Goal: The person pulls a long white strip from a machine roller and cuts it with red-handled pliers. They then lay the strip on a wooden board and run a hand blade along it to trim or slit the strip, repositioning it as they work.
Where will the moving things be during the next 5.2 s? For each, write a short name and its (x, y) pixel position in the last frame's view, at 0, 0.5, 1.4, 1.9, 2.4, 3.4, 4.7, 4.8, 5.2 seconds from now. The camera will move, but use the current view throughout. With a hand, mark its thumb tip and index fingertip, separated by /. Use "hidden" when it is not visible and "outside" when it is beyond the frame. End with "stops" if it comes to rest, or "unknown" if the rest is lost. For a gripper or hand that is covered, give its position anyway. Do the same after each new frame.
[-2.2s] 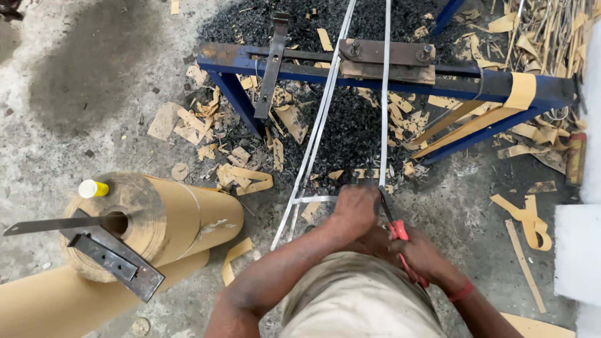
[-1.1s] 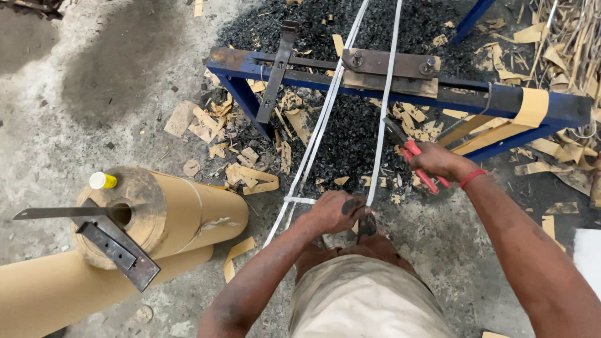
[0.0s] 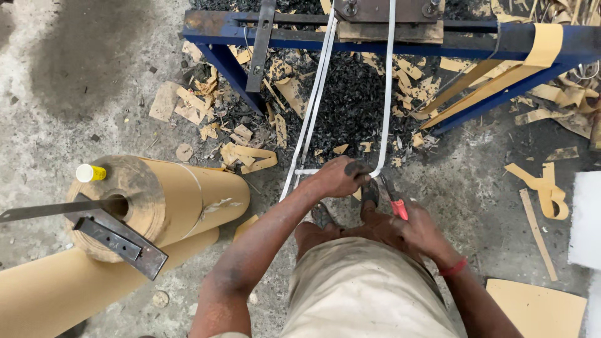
red-handled pliers: (398, 207) (399, 204) (411, 208) (416, 211) (417, 212) (406, 212) (417, 177) (420, 181) (427, 184)
long white strip: (387, 99) (387, 92) (398, 108) (398, 105) (399, 106) (394, 106) (384, 94) (386, 91) (388, 87)
left hand: (371, 177)/(370, 174) (379, 172)/(368, 175) (339, 176)/(333, 184) (338, 179)/(341, 179) (339, 182)/(343, 179) (373, 178)/(369, 184) (374, 182)/(365, 186) (374, 182)/(366, 187) (377, 185)/(370, 190)
right hand: (394, 220)/(397, 206) (398, 219)/(403, 220) (410, 225)/(413, 221) (408, 230)/(411, 227) (410, 230)/(410, 228) (401, 228)/(401, 222) (417, 190)/(415, 185) (416, 194)/(414, 187) (433, 202)/(429, 196)

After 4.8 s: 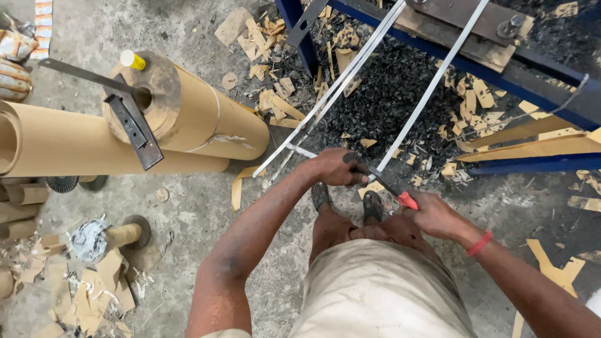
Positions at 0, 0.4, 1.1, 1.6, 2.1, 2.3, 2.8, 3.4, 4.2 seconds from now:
red-handled pliers: (406, 199) (414, 206) (407, 202) (399, 203) (400, 196) (424, 201) (589, 95) outside outside
long white strip: (424, 99) (434, 97) (431, 91) (422, 96) (438, 71) (431, 55) (428, 49) outside outside
left hand: (368, 181)/(360, 183) (373, 187)/(366, 188) (368, 190)/(366, 188) (365, 185)/(368, 194) (350, 190)/(348, 189) (333, 186)/(337, 186) (329, 202)/(332, 198) (387, 123)/(388, 133) (421, 94)/(472, 39)
right hand: (404, 212)/(408, 205) (417, 228)/(419, 221) (413, 218)/(410, 206) (405, 218)/(401, 207) (393, 224)/(384, 202) (413, 225)/(404, 213) (550, 108)/outside (450, 21)/(436, 44) outside

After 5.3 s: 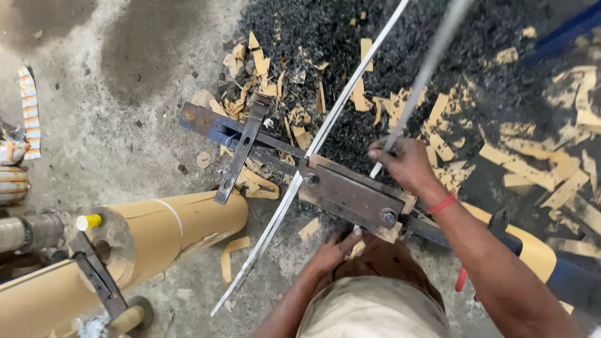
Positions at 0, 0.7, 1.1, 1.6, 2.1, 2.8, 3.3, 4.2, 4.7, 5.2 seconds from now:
long white strip: (399, 127) (367, 214) (364, 213) (341, 247) stops
long white strip: (324, 131) (324, 131) (324, 131) (324, 131) (298, 174) (329, 156) (386, 161) (411, 112) (406, 113) (402, 121)
left hand: (356, 234)/(346, 226) outside outside (259, 270)/(242, 257) (271, 241)/(268, 237) (282, 249)/(286, 249) (332, 259)/(331, 256) (349, 195)/(370, 170) (340, 210)/(362, 188) (338, 213)/(359, 192)
right hand: (371, 147)/(374, 141) (401, 152)/(412, 129) (410, 141)/(399, 129) (417, 140)/(411, 128) (414, 217)/(415, 208) (348, 241)/(340, 227) (395, 133)/(382, 144) (428, 61)/(416, 84) (424, 66)/(408, 91) (413, 82)/(400, 109)

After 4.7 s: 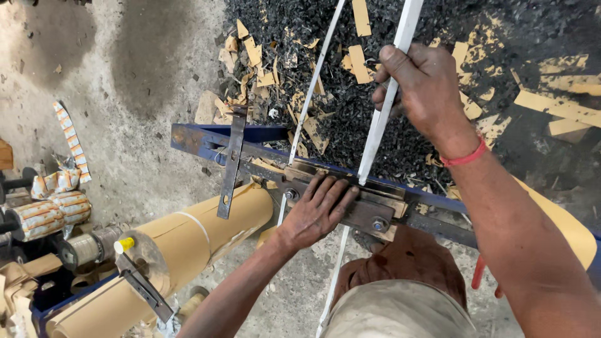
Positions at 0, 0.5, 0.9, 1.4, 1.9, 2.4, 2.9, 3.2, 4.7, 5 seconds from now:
long white strip: (389, 99) (386, 107) (396, 105) (392, 104) (367, 146) (315, 284) (318, 257) stops
long white strip: (310, 89) (310, 89) (310, 89) (310, 89) (310, 89) (310, 89) (310, 89) (292, 119) (437, 60) (424, 79)
left hand: (336, 212)/(354, 187) (335, 215)/(352, 192) (331, 218)/(353, 191) (340, 210)/(334, 164) (362, 260)/(353, 257) (324, 303)/(320, 296) (285, 297)/(265, 283) (261, 259)/(264, 257) (338, 188)/(354, 158) (328, 199)/(342, 168)
right hand: (388, 50)/(379, 80) (381, 70)/(376, 100) (376, 135)/(374, 154) (387, 123)/(386, 128) (374, 138)/(384, 140) (415, 167)/(426, 149) (376, 186)/(381, 177) (398, 158)/(404, 147) (412, 81)/(409, 77) (405, 75)/(404, 81)

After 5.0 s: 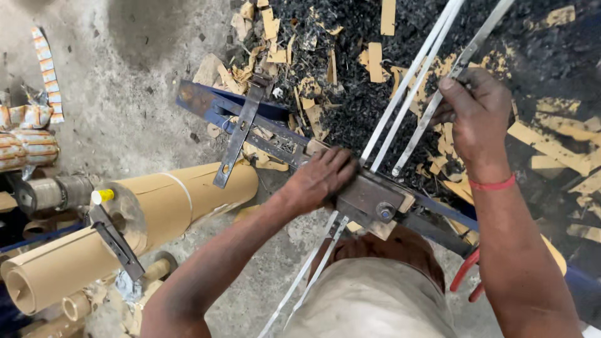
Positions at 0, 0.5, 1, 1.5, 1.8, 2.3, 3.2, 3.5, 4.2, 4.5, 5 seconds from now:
long white strip: (329, 252) (329, 252) (329, 252) (329, 252) (329, 252) (329, 252) (329, 252) (329, 252) (363, 192) (360, 188) (346, 208)
long white strip: (315, 250) (315, 250) (315, 250) (315, 250) (315, 250) (315, 250) (342, 216) (343, 214) (343, 209) (347, 196) (337, 205)
long white strip: (443, 89) (436, 106) (414, 87) (369, 83) (398, 106) (405, 131) (357, 205) (359, 202) (356, 197) (354, 191) (341, 208)
left hand: (331, 187)/(352, 159) (313, 142)/(305, 144) (311, 151)/(299, 158) (310, 154)/(302, 156) (318, 149)/(308, 149) (323, 237)/(326, 229) (326, 259)/(329, 250) (331, 234)/(333, 224) (328, 254)/(323, 240) (339, 237)/(335, 234) (290, 247)/(290, 240)
right hand: (444, 80)/(441, 85) (438, 98)/(433, 110) (414, 81)/(408, 89) (370, 80)/(371, 91) (367, 150)/(369, 158) (385, 123)/(387, 128) (449, 126)/(452, 125) (442, 180)/(444, 171) (416, 246)/(422, 235) (410, 294)/(416, 281) (397, 306)/(398, 296)

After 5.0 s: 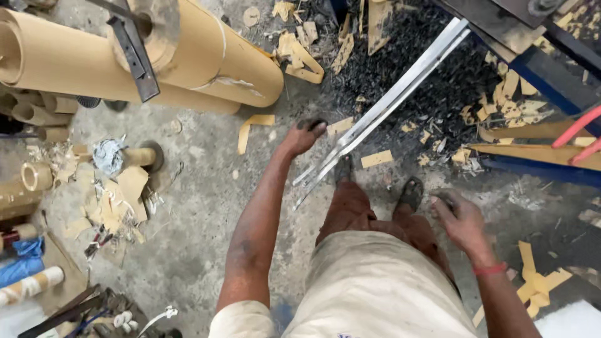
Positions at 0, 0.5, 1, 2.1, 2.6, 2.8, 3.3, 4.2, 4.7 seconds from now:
long white strip: (404, 97) (380, 149) (383, 149) (399, 116) (385, 111) (364, 133) (427, 73) (373, 111) (345, 131)
long white strip: (394, 91) (371, 145) (373, 143) (399, 107) (391, 101) (373, 112) outside hidden hidden
long white strip: (398, 96) (373, 149) (374, 148) outside outside outside outside hidden hidden
left hand: (325, 126)/(323, 123) (337, 172)/(345, 169) (333, 175)/(345, 180) (324, 176)/(332, 173) (308, 179)/(314, 179) (273, 173)/(298, 181) (314, 190)/(325, 188) (166, 97)/(172, 104) (183, 93)/(190, 86)
right hand: (434, 200)/(433, 195) (373, 128)/(392, 122) (361, 144)/(367, 149) outside (409, 114)/(410, 113) (431, 71)/(404, 71) (394, 88)/(397, 90) (243, 105)/(248, 100) (174, 88)/(194, 80)

